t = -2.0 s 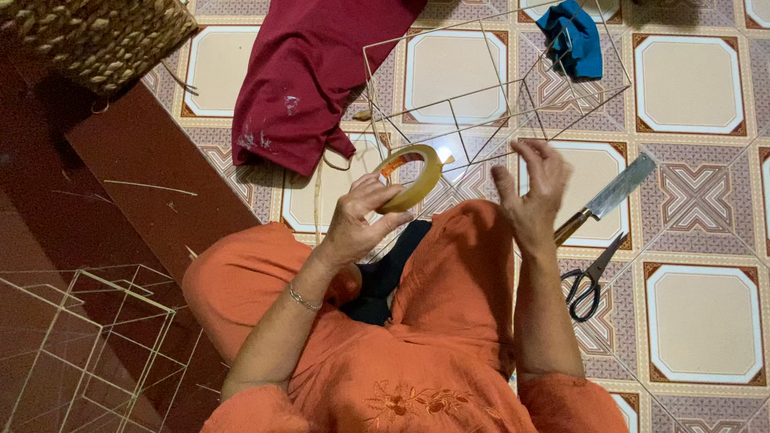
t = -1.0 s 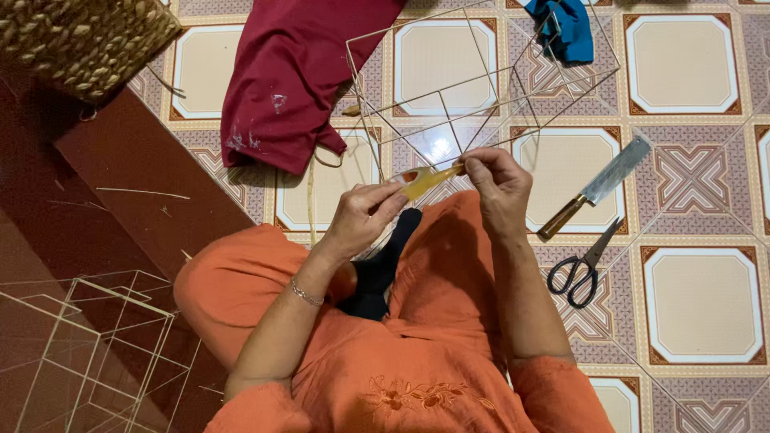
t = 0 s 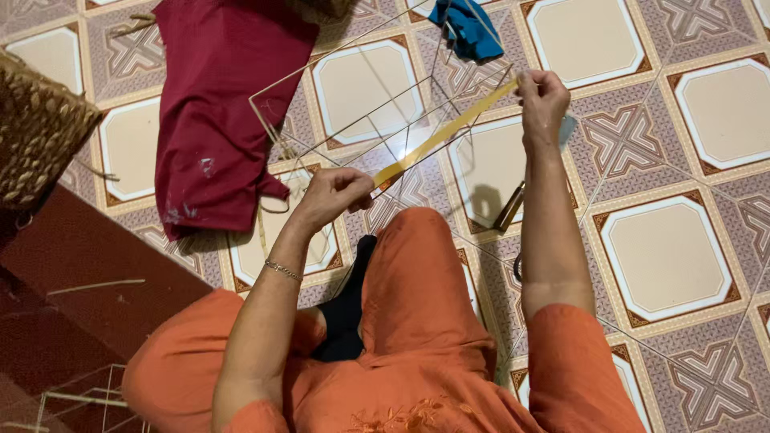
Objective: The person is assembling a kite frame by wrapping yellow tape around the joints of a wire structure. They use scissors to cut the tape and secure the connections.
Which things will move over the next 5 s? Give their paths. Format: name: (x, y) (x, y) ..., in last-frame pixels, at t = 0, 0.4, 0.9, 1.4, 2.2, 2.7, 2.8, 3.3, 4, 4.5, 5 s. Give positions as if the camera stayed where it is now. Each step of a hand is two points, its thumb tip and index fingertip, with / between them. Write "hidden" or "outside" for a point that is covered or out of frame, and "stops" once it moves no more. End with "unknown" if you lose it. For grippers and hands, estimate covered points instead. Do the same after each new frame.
yellow tape roll: (377, 182) (386, 162) (381, 164) (375, 162) (352, 176) (263, 189) (253, 189) (247, 188) (264, 197) (292, 210) (295, 218)
thin stick box frame: (387, 102) (387, 102) (383, 103) (380, 93) (376, 96) (389, 86) (388, 89) (376, 93) (383, 102) (361, 98) (370, 108)
left hand: (370, 181)/(372, 190) (384, 155)/(385, 162) (378, 160)/(380, 164) (372, 160)/(373, 163) (343, 168)/(347, 172) (273, 167)/(269, 175) (272, 170)/(259, 180) (278, 165)/(261, 181) (314, 181)/(299, 186) (339, 205)/(335, 211) (343, 214)/(336, 222)
right hand: (522, 73)/(522, 76) (522, 62)/(518, 67) (514, 62)/(513, 63) (513, 67)/(519, 66) (517, 69)/(511, 79) (533, 68)/(529, 71) (533, 65)/(528, 73) (530, 63)/(526, 76) (526, 57)/(510, 68) (433, 93)/(432, 104) (461, 78)/(459, 83)

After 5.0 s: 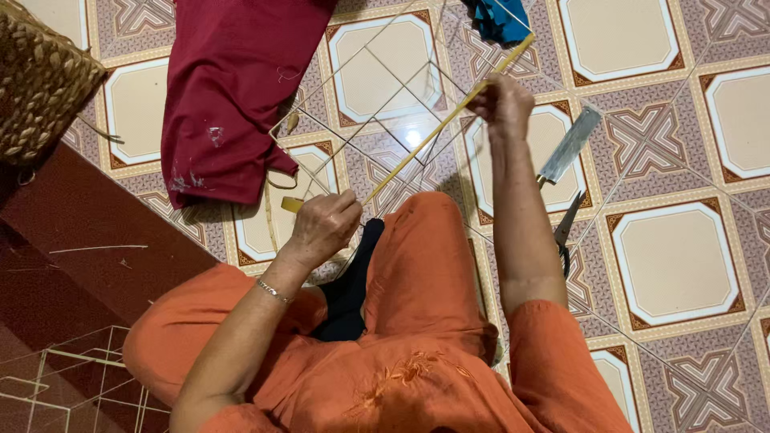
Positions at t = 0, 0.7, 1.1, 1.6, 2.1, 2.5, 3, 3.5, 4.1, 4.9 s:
yellow tape roll: (309, 208) (308, 208) (311, 215) (328, 223) (326, 207) (327, 214) (378, 124) (464, 71) (357, 96) (225, 150)
thin stick box frame: (397, 102) (401, 101) (408, 93) (404, 92) (409, 84) (409, 79) (424, 93) (389, 67) (388, 67) (371, 66)
left hand: (358, 208)/(350, 216) (361, 207)/(354, 201) (364, 200)/(351, 203) (343, 197)/(341, 183) (340, 185)/(336, 186) (323, 219)/(329, 217) (340, 130)/(363, 138) (441, 26)/(449, 66) (350, 40)/(346, 76) (268, 116)/(231, 121)
right hand: (492, 77)/(489, 82) (518, 59)/(514, 66) (527, 58)/(514, 73) (356, 206)/(356, 197) (352, 198)/(360, 193) (354, 179)/(362, 180) (434, 57)/(433, 63) (533, 35)/(518, 32) (508, 60)/(501, 76) (507, 59)/(503, 76)

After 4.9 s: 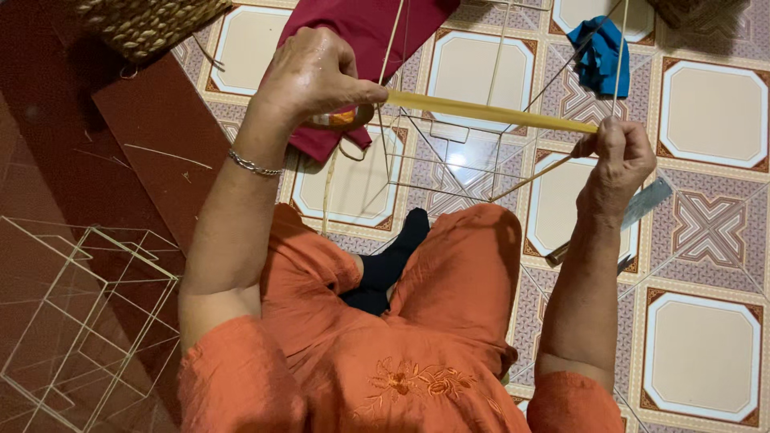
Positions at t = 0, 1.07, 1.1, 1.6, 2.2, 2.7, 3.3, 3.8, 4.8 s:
yellow tape roll: (331, 113) (361, 116) (360, 116) (381, 118) (383, 124) (390, 125) (383, 140) (398, 150) (397, 174)
thin stick box frame: (487, 84) (507, 77) (507, 78) (504, 83) (504, 81) (502, 82) (500, 80) (503, 78) (499, 85)
left hand: (379, 97)/(346, 90) (423, 118)/(409, 130) (423, 118)/(411, 129) (448, 137)/(443, 132) (452, 145)/(433, 142) (454, 149)/(432, 142) (460, 140)/(438, 135) (450, 133)/(445, 125) (388, 157)/(388, 167)
right hand: (612, 121)/(601, 135) (638, 98)/(626, 101) (625, 97)/(609, 104) (568, 84)/(558, 94) (611, 69)/(594, 72) (547, 84)/(528, 92) (491, 107)/(488, 95) (481, 125)/(482, 129) (431, 139)/(447, 137)

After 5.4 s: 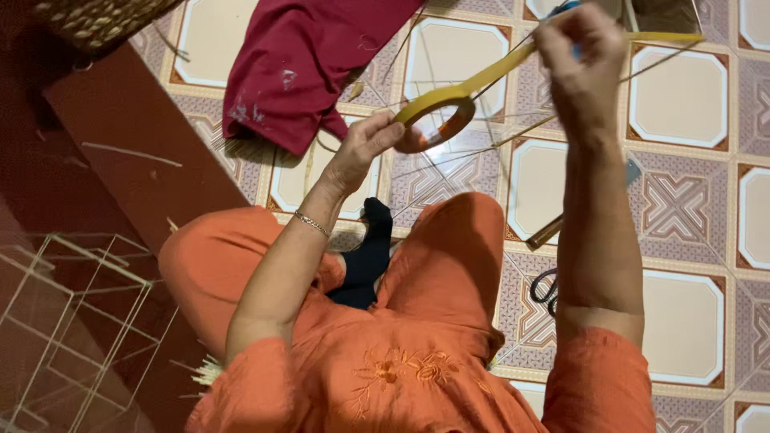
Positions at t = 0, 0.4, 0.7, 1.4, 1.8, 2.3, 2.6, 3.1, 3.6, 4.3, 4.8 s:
yellow tape roll: (433, 119) (570, 117) (556, 145) (399, 131) (338, 135) (330, 135) (356, 146) (360, 147) (360, 149) (361, 151) (362, 155)
thin stick box frame: (529, 84) (503, 91) (486, 103) (484, 107) (493, 94) stops
left hand: (402, 129)/(415, 136) (543, 102)/(556, 113) (542, 126)/(543, 142) (392, 109)/(392, 119) (367, 123)/(344, 125) (369, 130)/(354, 119) (389, 139)/(388, 136) (402, 149)/(390, 145) (402, 152)/(391, 146) stops
right hand: (546, 32)/(544, 46) (693, 101)/(690, 112) (627, 132)/(633, 140) (612, 140)/(613, 147) (612, 134)/(616, 142) (611, 132)/(614, 141) (626, 129)/(636, 136) (640, 125)/(625, 128) (642, 137)/(618, 141) (597, 121)/(586, 122) (544, 120)/(541, 113)

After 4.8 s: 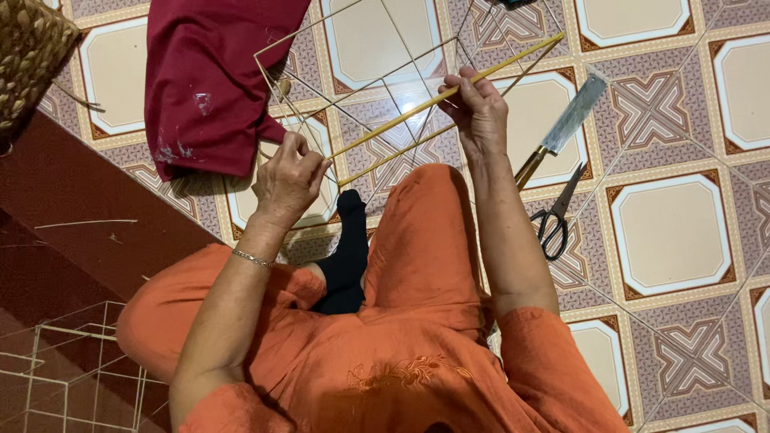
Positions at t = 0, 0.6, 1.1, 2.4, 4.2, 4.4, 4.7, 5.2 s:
yellow tape roll: (283, 183) hidden hidden (324, 225) (311, 56) outside (369, 7) (269, 24)
thin stick box frame: (401, 78) (400, 75) (404, 74) (401, 61) hidden (363, 21) (353, 9) (358, 11)
left hand: (330, 163)/(314, 168) (340, 165)/(325, 168) (349, 165)/(345, 161) (354, 158)/(345, 155) (250, 72)/(298, 80) outside/(304, 3) outside outside
right hand: (465, 81)/(463, 71) (471, 76)/(454, 93) (424, 96)/(421, 102) (386, 123)/(384, 153) unknown

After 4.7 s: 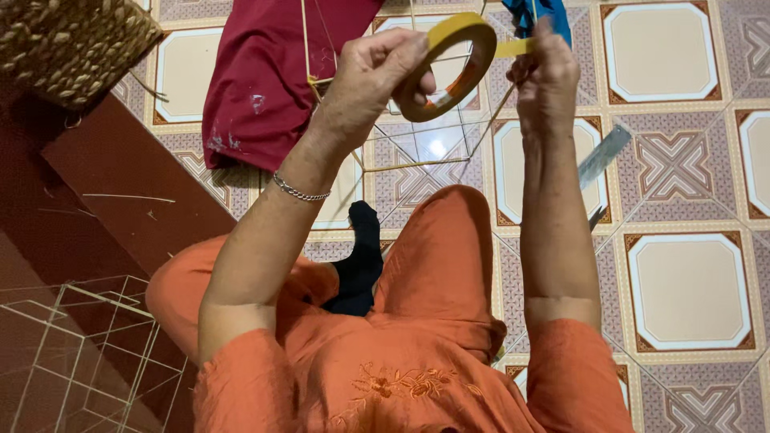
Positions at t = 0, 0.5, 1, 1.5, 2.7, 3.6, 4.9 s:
yellow tape roll: (445, 67) (363, 68) (270, 87) (280, 86) (277, 97) (309, 159) (368, 179)
thin stick box frame: (419, 66) (423, 68) (425, 72) (428, 72) (429, 72) (398, 83) (415, 64)
left hand: (417, 42)/(436, 56) (365, 22)/(360, 49) (318, 58)/(283, 59) (319, 63)/(293, 56) (348, 82)/(340, 96) (380, 146)/(364, 162) (440, 165)/(422, 175)
right hand: (542, 26)/(542, 53) (535, 39)/(537, 58) (540, 45)/(545, 64) (542, 46)/(550, 63) (554, 17)/(554, 3) (526, 24)/(536, 32) (486, 95)/(463, 103)

